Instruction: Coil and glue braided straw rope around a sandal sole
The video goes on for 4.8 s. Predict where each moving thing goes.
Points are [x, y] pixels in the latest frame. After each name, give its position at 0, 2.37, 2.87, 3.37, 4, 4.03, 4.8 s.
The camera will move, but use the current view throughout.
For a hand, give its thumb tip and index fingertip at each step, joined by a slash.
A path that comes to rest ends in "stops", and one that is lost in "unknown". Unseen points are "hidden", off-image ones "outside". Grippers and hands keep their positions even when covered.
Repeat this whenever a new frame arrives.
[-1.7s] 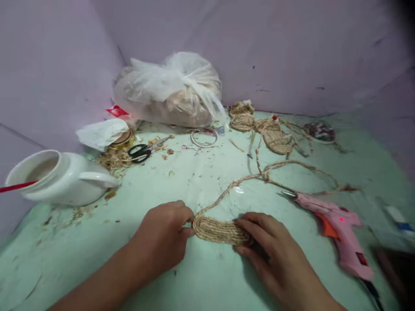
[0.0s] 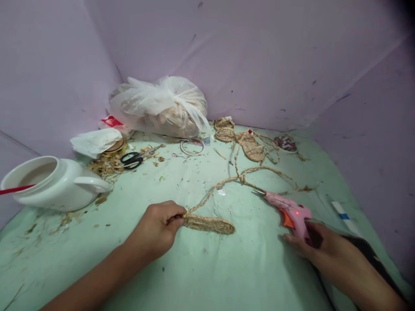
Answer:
pink hot glue gun: [293, 213] hidden hidden hidden [262, 236] [262, 236] [280, 241]
left hand: [180, 219]/[185, 225] [183, 220]/[194, 226] [183, 220]/[194, 224] stops

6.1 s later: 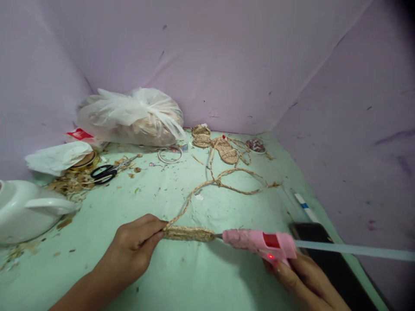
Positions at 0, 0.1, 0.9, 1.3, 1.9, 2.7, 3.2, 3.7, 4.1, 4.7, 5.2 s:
coiled straw sandal sole: [189, 234] [188, 233] [182, 231] [182, 231] [180, 230] [178, 230] [175, 230] stops
pink hot glue gun: [266, 244] [264, 227] [253, 209] stops
braided straw rope: [195, 191] [195, 190] [185, 194] [184, 192] [184, 192] [187, 194] [186, 195] stops
left hand: [161, 232]/[170, 233] [162, 232]/[170, 233] [157, 243]/[160, 242] [154, 240]/[157, 242] [153, 239]/[159, 240] [159, 245]/[162, 237] [160, 244]/[162, 238] [160, 244]/[163, 236] [161, 245]/[168, 235] [159, 249]/[167, 240] [162, 252]/[168, 243]
right hand: [273, 258]/[264, 260] [270, 239]/[269, 260] [207, 232]/[196, 200] unknown

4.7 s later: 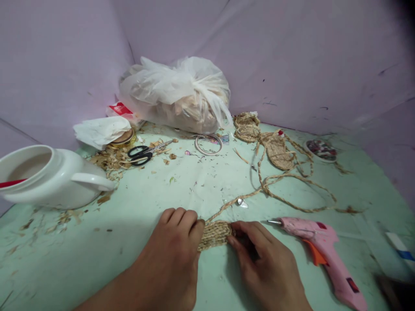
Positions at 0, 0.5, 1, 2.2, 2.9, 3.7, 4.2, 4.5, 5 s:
coiled straw sandal sole: [211, 235] [212, 236] [211, 237] [212, 234] [196, 243] [196, 240] [204, 242] [207, 241] [207, 244]
braided straw rope: [231, 202] [232, 202] [232, 202] [259, 191] [254, 202] [254, 201] [257, 198] [256, 201] [256, 202]
left hand: [195, 255]/[203, 246] [199, 260]/[204, 251] [202, 254]/[205, 246] [204, 251]/[208, 243] [177, 253]/[186, 238] [184, 250]/[189, 238] [185, 254]/[192, 238] [198, 256]/[202, 241] [196, 252]/[203, 248]
right hand: [234, 237]/[230, 230] [233, 236]/[228, 227] [231, 238]/[224, 231] [226, 233]/[210, 224] [207, 251]/[199, 235] [206, 253]/[201, 244] [210, 256]/[206, 226] [214, 253]/[207, 235] [215, 252]/[210, 242]

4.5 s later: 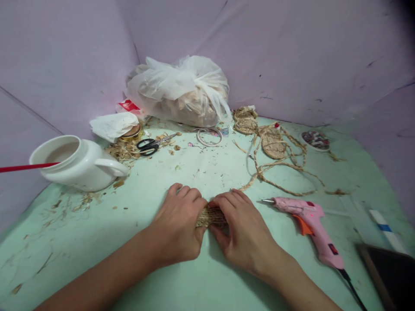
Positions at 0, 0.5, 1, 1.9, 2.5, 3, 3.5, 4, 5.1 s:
coiled straw sandal sole: [209, 216] [209, 218] [207, 216] [215, 219] [206, 203] [206, 202] [202, 205] [197, 206] [186, 207]
braided straw rope: [251, 181] [251, 182] [244, 189] [244, 189] [229, 188] [253, 182] stops
left hand: [201, 227]/[205, 216] [200, 224]/[206, 221] [202, 225]/[206, 221] [202, 228]/[206, 222] [195, 209]/[199, 203] [196, 209]/[200, 201] [195, 212]/[197, 209] [180, 206]/[188, 182] [175, 197]/[173, 195]
right hand: [215, 226]/[209, 211] [216, 225]/[211, 217] [223, 228]/[205, 225] [247, 219]/[236, 209] [233, 190]/[224, 193] [223, 204]/[213, 181] [211, 210]/[202, 201] [208, 218]/[203, 193] [195, 215]/[192, 205]

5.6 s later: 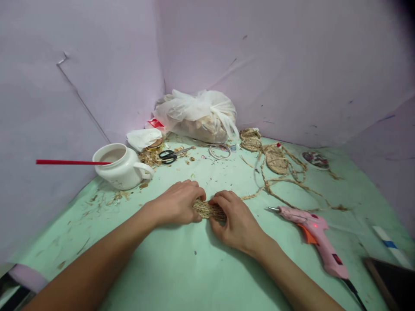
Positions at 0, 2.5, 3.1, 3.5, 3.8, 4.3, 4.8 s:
coiled straw sandal sole: [207, 210] [222, 208] [226, 215] [227, 216] [226, 213] [224, 209] [221, 206]
pink hot glue gun: [311, 225] [309, 231] [288, 236] [288, 236] [292, 234] [296, 233] [296, 234]
left hand: [200, 218]/[203, 206] [215, 208]/[221, 203] [217, 213]/[224, 210] [218, 213]/[224, 210] [217, 211]/[224, 208] [216, 209]/[222, 204] [214, 206]/[220, 200]
right hand: [215, 219]/[208, 207] [316, 250]/[288, 248] [291, 252]/[272, 240] [289, 252]/[271, 243] [291, 250]/[277, 250] [298, 248]/[284, 253] [299, 249]/[286, 254]

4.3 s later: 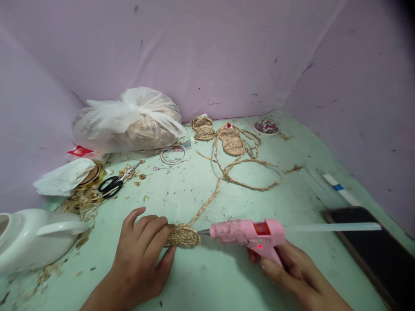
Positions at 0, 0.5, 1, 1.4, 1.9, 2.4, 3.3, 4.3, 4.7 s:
coiled straw sandal sole: [180, 236] [176, 233] [176, 232] [176, 236] [174, 235] [174, 235] [173, 231] [172, 233] [170, 232]
pink hot glue gun: [255, 235] [255, 237] [255, 237] [255, 237] [257, 237] [266, 205] [254, 205] stops
braided straw rope: [212, 198] [212, 198] [212, 198] [212, 198] [212, 198] [212, 198] [187, 205] [189, 215] [186, 213]
left hand: [172, 239]/[176, 231] [170, 236]/[172, 228] [170, 235]/[171, 227] [174, 238]/[175, 230] [171, 238]/[172, 230] [170, 239]/[172, 230] [164, 239]/[169, 231] [164, 243]/[169, 234] [163, 240]/[166, 233]
right hand: [259, 254]/[251, 259] [260, 256]/[253, 261] [260, 255]/[254, 263] [260, 257]/[256, 262] [263, 258]/[256, 261] [272, 220]/[271, 220] [209, 199]/[195, 202] [209, 213]/[197, 218] [201, 212]/[194, 217]

